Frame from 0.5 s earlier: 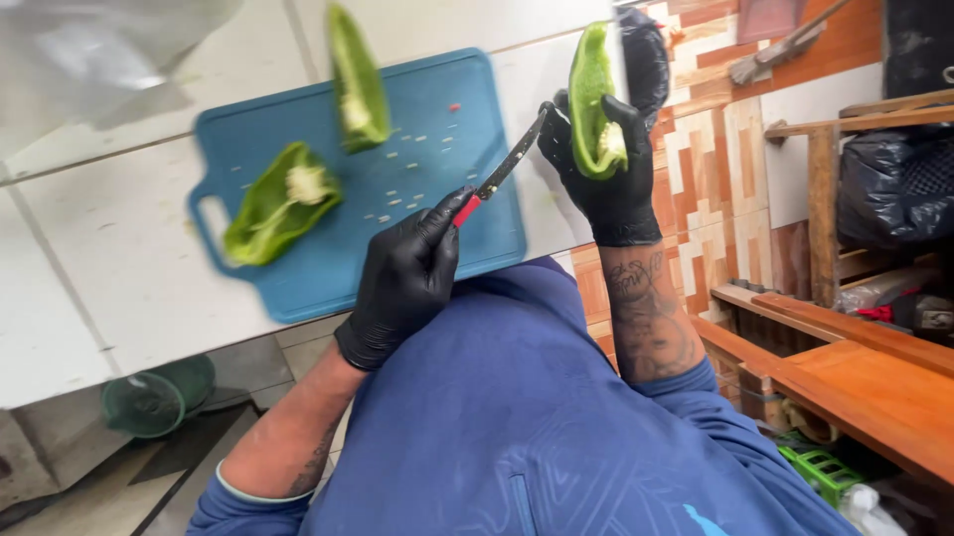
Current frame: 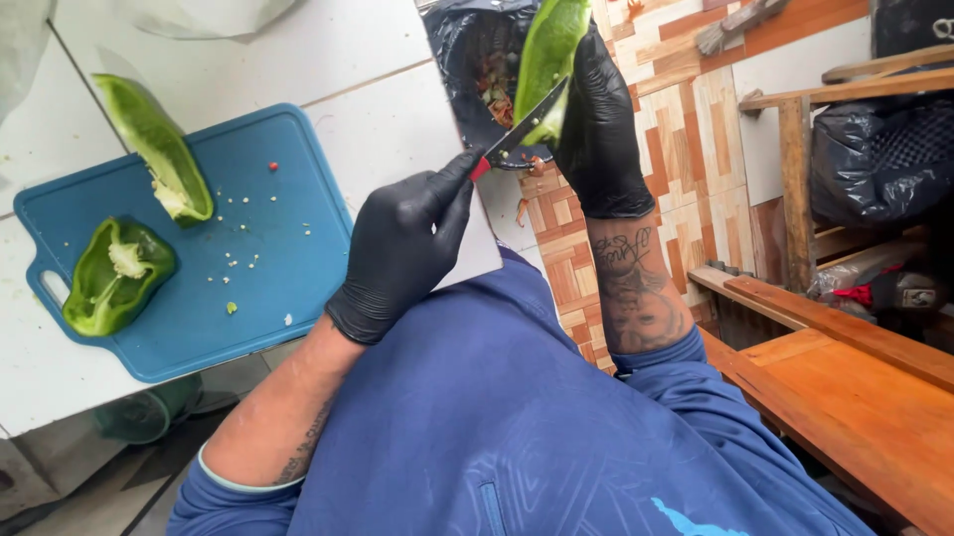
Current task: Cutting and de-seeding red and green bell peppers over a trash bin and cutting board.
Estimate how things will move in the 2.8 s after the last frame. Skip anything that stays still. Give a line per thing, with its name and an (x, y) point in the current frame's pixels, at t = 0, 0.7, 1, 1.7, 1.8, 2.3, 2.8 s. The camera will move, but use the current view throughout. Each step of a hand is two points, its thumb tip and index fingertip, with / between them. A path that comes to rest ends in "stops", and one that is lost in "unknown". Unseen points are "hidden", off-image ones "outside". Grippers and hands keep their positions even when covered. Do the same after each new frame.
red-handled knife: (501, 150) (528, 125) (533, 126) (516, 101) (521, 96) (536, 116) (536, 117)
green bell pepper piece: (549, 63) (579, 60) (568, 48) (595, 56) (597, 61) (576, 68) (578, 69)
left hand: (466, 193)/(477, 148) (503, 152)/(516, 112) (517, 152)/(522, 119) (492, 121)/(500, 90) (499, 119)/(508, 87) (514, 132)/(526, 116) (513, 139)/(523, 111)
right hand: (592, 49)/(558, 18) (612, 25)/(574, 12) (614, 18)/outside (724, 31)/(624, 6) (686, 30)/(606, 13) (607, 55)/(592, 31) (613, 45)/(586, 35)

